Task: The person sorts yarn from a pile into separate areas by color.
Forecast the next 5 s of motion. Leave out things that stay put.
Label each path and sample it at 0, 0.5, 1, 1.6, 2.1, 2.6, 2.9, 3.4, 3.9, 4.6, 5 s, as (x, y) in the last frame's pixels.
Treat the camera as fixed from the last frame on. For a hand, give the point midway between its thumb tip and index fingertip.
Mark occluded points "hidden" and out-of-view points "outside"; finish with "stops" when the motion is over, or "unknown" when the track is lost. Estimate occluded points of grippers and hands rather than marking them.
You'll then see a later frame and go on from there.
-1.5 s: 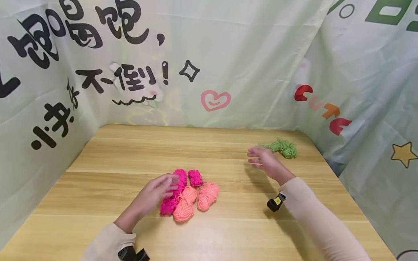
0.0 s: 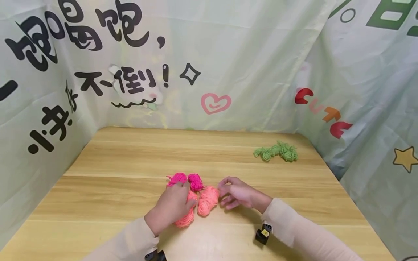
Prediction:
larger coral yarn skein: (187, 211) (187, 211) (194, 203) (187, 208) (185, 203) (187, 191) (187, 187) (186, 182) (186, 181) (188, 179) (189, 176)
smaller coral yarn skein: (208, 200) (208, 200) (208, 202) (207, 202) (208, 202) (207, 202) (207, 202) (208, 198) (207, 194) (211, 187) (211, 184)
left hand: (195, 194) (200, 204) (197, 201) (196, 196) (194, 190) (192, 179) (193, 179) (189, 175) (190, 173) (193, 170) (195, 168)
right hand: (221, 188) (215, 190) (216, 190) (212, 194) (211, 195) (210, 196) (210, 198) (211, 193) (210, 188) (212, 182) (213, 178)

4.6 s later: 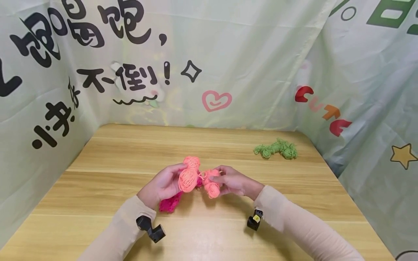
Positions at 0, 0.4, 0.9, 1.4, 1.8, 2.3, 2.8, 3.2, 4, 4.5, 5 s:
larger coral yarn skein: (189, 174) (191, 171) (193, 168) (194, 163) (196, 159) (198, 156) (202, 153) (203, 152) (205, 151) (208, 151) (211, 150)
smaller coral yarn skein: (212, 183) (212, 180) (213, 175) (215, 168) (217, 163) (218, 161) (220, 158) (221, 155) (222, 152) stops
left hand: (194, 166) (196, 164) (197, 161) (199, 156) (200, 152) (202, 149) (206, 146) (206, 146) (210, 147) stops
right hand: (213, 178) (214, 174) (215, 169) (218, 162) (220, 157) (221, 155) (224, 152) (225, 150) (226, 147) stops

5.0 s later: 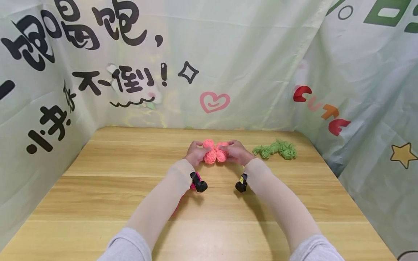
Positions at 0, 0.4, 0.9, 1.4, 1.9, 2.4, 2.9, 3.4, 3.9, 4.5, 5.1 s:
left hand: (210, 147) (213, 147) (212, 149) (212, 150) (213, 151) (213, 148) (209, 142) (205, 140) (198, 144) (189, 155) (179, 167)
right hand: (226, 146) (226, 145) (226, 147) (226, 147) (226, 148) (227, 146) (230, 143) (229, 141) (226, 144) (216, 152) (207, 162)

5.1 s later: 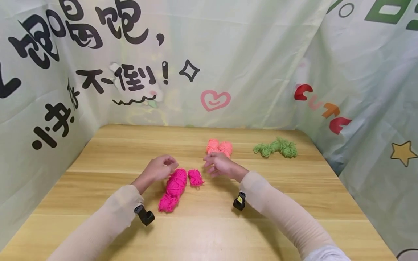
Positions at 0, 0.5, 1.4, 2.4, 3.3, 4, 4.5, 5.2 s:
large magenta yarn skein: (177, 183) (177, 183) (177, 181) (178, 181) (176, 182) (174, 178) (172, 175) (169, 171)
small magenta yarn bundle: (195, 178) (195, 178) (193, 178) (192, 180) (192, 181) (193, 177) (193, 172) (192, 168)
left hand: (180, 165) (181, 175) (184, 182) (182, 182) (180, 179) (177, 174) (175, 170) (171, 166)
right hand: (207, 160) (201, 170) (195, 176) (193, 178) (193, 178) (192, 175) (192, 170) (191, 165)

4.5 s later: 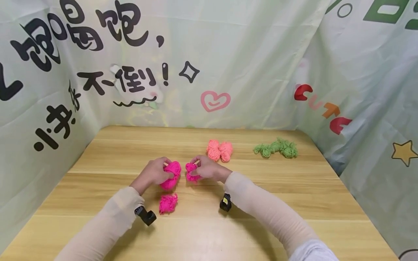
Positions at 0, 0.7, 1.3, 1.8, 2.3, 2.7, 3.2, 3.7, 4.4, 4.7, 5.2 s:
large magenta yarn skein: (171, 175) (168, 171) (162, 167) (158, 165) (155, 161) (153, 159) (148, 157) (142, 156) (142, 155) (140, 155) (137, 156)
small magenta yarn bundle: (192, 172) (191, 168) (188, 165) (186, 163) (184, 162) (180, 162) (174, 160) (170, 161) (166, 160) (161, 159) (157, 159)
left hand: (175, 171) (172, 167) (166, 163) (162, 160) (158, 157) (156, 154) (150, 152) (144, 151) (144, 151) (142, 151) (139, 151)
right hand: (192, 170) (191, 166) (189, 163) (187, 162) (186, 160) (181, 160) (176, 159) (173, 159) (168, 157) (164, 157) (160, 157)

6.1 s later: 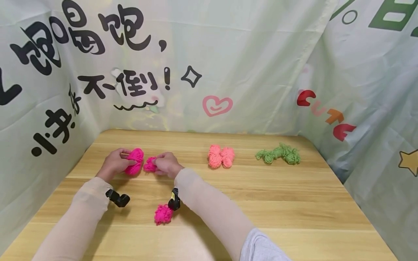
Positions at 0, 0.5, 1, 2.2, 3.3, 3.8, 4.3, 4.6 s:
left hand: (135, 158) (132, 155) (126, 147) stops
right hand: (156, 162) (152, 155) (154, 153) (157, 154) (153, 188) (156, 204) (161, 214) (164, 218)

